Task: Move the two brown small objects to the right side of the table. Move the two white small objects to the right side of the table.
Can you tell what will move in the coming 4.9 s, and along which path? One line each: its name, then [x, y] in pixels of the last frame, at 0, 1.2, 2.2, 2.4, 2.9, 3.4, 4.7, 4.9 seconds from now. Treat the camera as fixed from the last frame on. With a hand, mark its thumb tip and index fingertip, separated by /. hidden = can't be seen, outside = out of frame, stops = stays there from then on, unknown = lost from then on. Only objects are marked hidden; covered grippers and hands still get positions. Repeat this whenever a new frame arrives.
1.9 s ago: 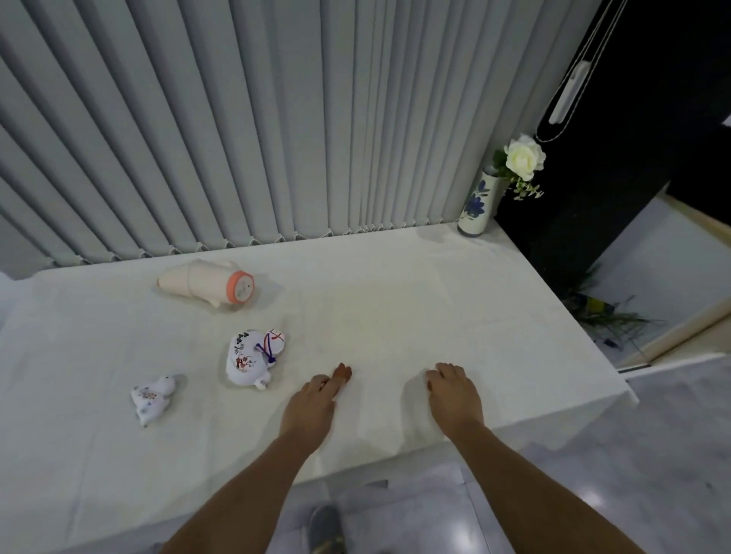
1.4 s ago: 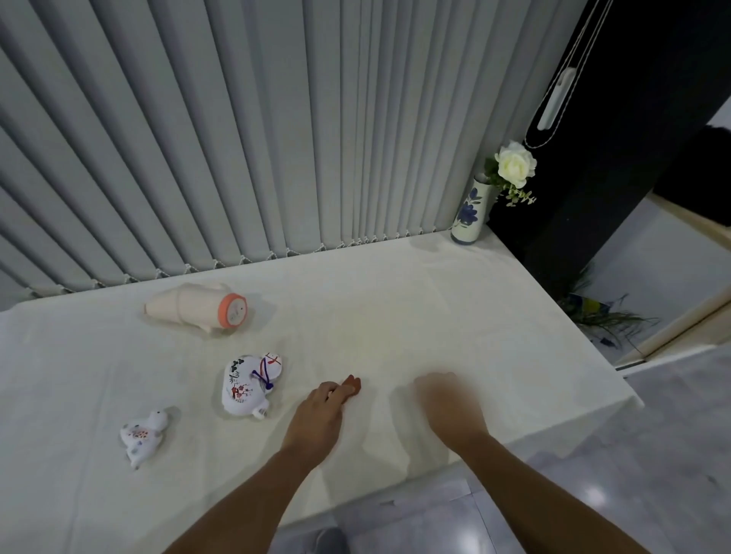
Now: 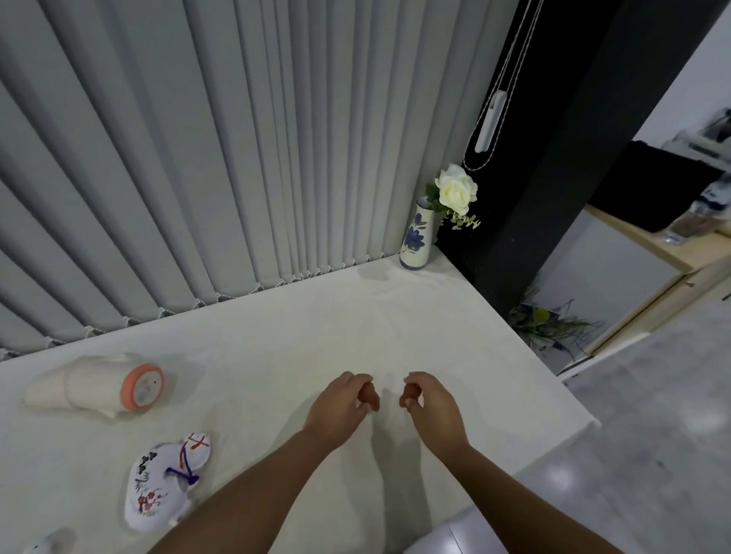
small brown figurine: [369, 396] [402, 369] stops
small brown figurine: [409, 395] [417, 372] stops
small white animal figurine: [40, 548] [40, 548] [40, 548] [40, 548] outside outside outside outside
white animal figurine with purple cord: [163, 482] [163, 482] [163, 482] [163, 482] [163, 482] [167, 476] [78, 528] [75, 529]
left hand: [365, 403]/[373, 380] [399, 367]/[404, 347] [304, 386]/[304, 359] [232, 415]/[234, 385] [51, 534]/[48, 502] outside/[4, 551] outside outside
right hand: [414, 398]/[403, 385] [425, 374]/[415, 372] [344, 387]/[341, 355] [277, 412]/[277, 376] [132, 482]/[163, 438] [135, 473]/[187, 441] [54, 537]/[70, 515] [53, 528]/[67, 523]

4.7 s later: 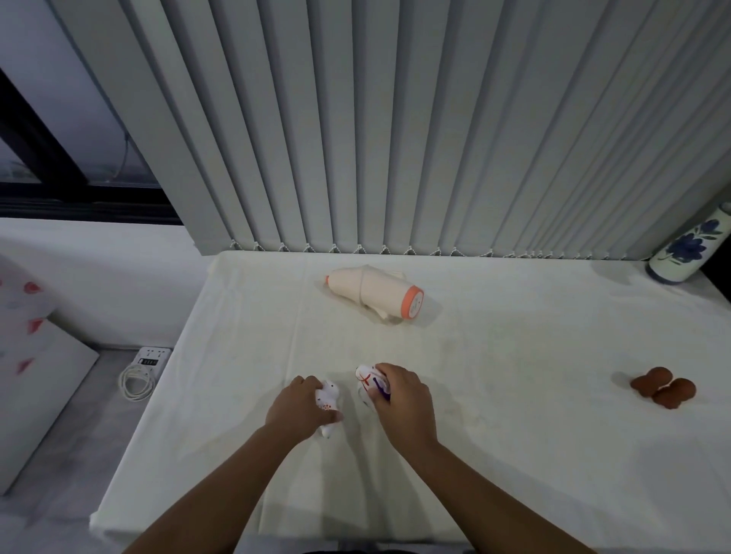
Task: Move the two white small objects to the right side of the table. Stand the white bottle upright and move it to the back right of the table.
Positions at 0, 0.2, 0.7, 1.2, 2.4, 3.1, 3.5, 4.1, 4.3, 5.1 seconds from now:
small white animal figurine: [328, 404] [325, 402] [417, 366] [530, 357] [544, 331] [545, 332] [544, 333] stops
white animal figurine with purple cord: [372, 385] [376, 385] [484, 372] [599, 370] [592, 351] [610, 351] stops
left hand: [343, 415]/[326, 389] [336, 408]/[318, 389] [431, 378]/[415, 358] [544, 371]/[530, 351] [559, 341]/[540, 325] [556, 341]/[540, 326] [556, 343]/[540, 325] [541, 342]/[526, 312] [515, 333]/[509, 309] [360, 321]/[348, 312]
right hand: [370, 383]/[375, 373] [376, 376]/[377, 377] [485, 362]/[483, 356] [606, 359]/[603, 361] [610, 353]/[608, 340] [641, 337]/[635, 346] [627, 337]/[618, 333] [613, 346]/[600, 323] [593, 336]/[583, 311] [399, 299]/[407, 278]

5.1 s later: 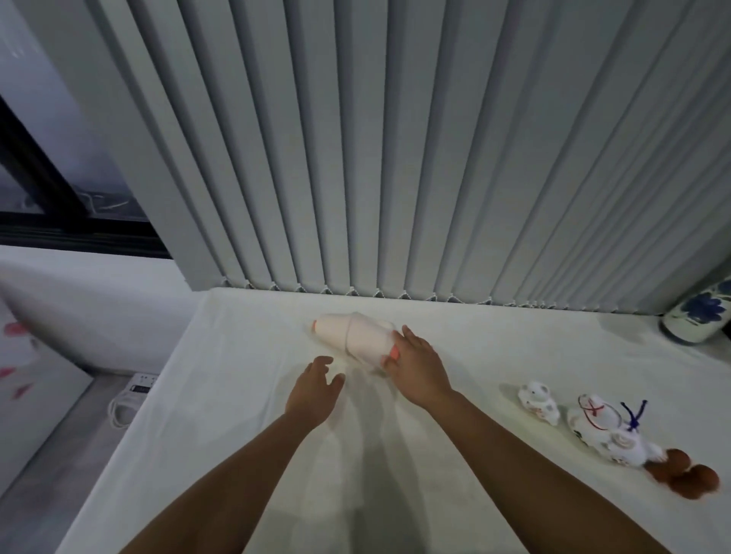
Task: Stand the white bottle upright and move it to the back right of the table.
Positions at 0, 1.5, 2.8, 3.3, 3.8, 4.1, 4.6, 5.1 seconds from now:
white doll-shaped bottle with orange base: [359, 338] [365, 356] [366, 369] [391, 360] [480, 337] [493, 337] [502, 342] [486, 342]
left hand: [342, 376]/[331, 364] [361, 327]/[334, 316] [360, 348]/[362, 351] [387, 334]/[388, 330] [488, 320]/[491, 305] [500, 325]/[507, 305] [504, 334]/[511, 309] [476, 327]/[483, 313]
right hand: [384, 355]/[395, 330] [376, 379]/[388, 352] [387, 361]/[391, 346] [406, 360]/[397, 350] [494, 355]/[495, 327] [508, 361]/[515, 330] [502, 362]/[526, 337] [484, 367]/[508, 343]

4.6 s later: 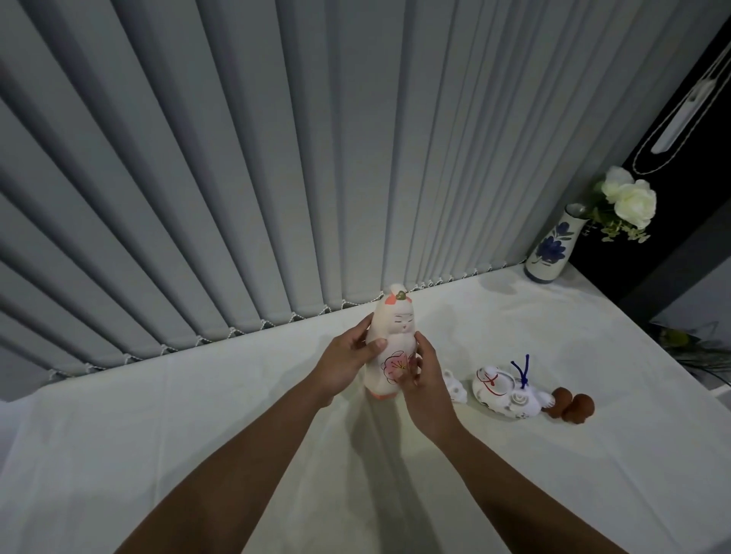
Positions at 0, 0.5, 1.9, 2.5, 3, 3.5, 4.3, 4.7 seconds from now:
white doll-shaped bottle with orange base: [391, 344] [376, 348] [417, 299] [529, 252] [522, 252] [511, 251] stops
left hand: [387, 342]/[387, 313] [359, 342]/[364, 323] [407, 322]/[400, 287] [542, 275]/[534, 243] [531, 262]/[513, 241] [519, 262]/[496, 249] [517, 251]/[503, 237] [512, 278]/[497, 267]
right hand: [392, 371]/[408, 336] [378, 381]/[392, 350] [414, 329]/[437, 289] [546, 281]/[560, 236] [535, 272]/[536, 242] [527, 275]/[531, 245] [521, 262]/[528, 239] [529, 279]/[530, 263]

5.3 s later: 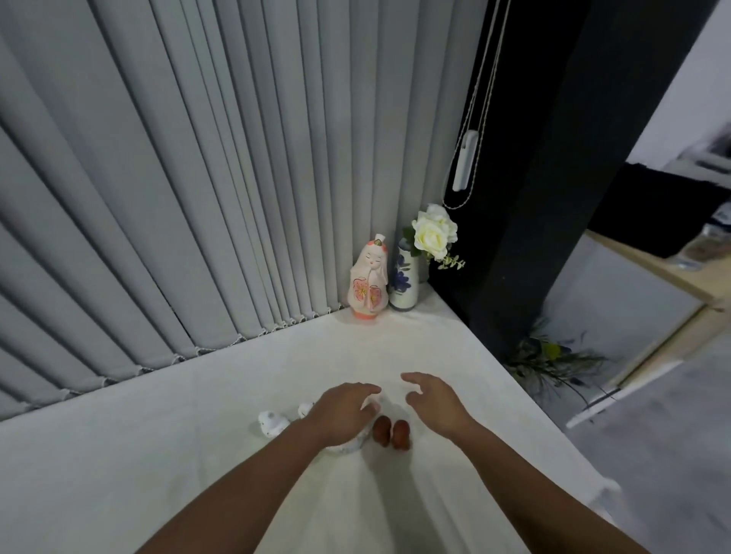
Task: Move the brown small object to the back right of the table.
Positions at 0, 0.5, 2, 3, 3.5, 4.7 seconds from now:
small brown figurine: [382, 431] [383, 432] [438, 358] [429, 325] stops
small brown figurine: [401, 434] [402, 435] [463, 345] [440, 317] stops
left hand: [376, 402]/[380, 387] [367, 440]/[377, 434] [446, 352]/[436, 343] [433, 323]/[430, 316] [433, 325]/[427, 315] [328, 390]/[318, 370]
right hand: [412, 394]/[403, 375] [403, 434]/[398, 424] [475, 343]/[464, 339] [449, 316]/[435, 309] [450, 318]/[436, 309] [382, 388]/[372, 362]

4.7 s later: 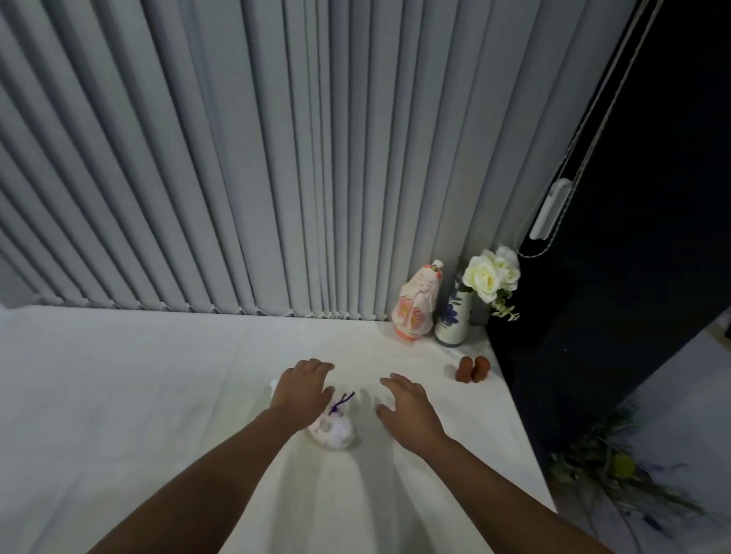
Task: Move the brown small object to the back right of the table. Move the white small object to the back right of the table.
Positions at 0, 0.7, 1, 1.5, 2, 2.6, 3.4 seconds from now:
small white animal figurine: [275, 386] [286, 400] [290, 402] [296, 396] [351, 362] [384, 349] [381, 355]
white animal figurine with purple cord: [329, 426] [318, 405] [317, 413] [324, 411] [380, 374] [414, 357] [414, 355]
left hand: [332, 383]/[332, 362] [275, 402]/[284, 369] [273, 401]/[291, 377] [284, 390]/[294, 377] [343, 354]/[346, 343] [377, 342]/[381, 332] [376, 346]/[380, 337]
right hand: [379, 403]/[382, 375] [297, 410]/[306, 397] [309, 411]/[316, 405] [320, 406]/[326, 391] [381, 369]/[383, 362] [415, 349]/[418, 340] [416, 346]/[414, 329]

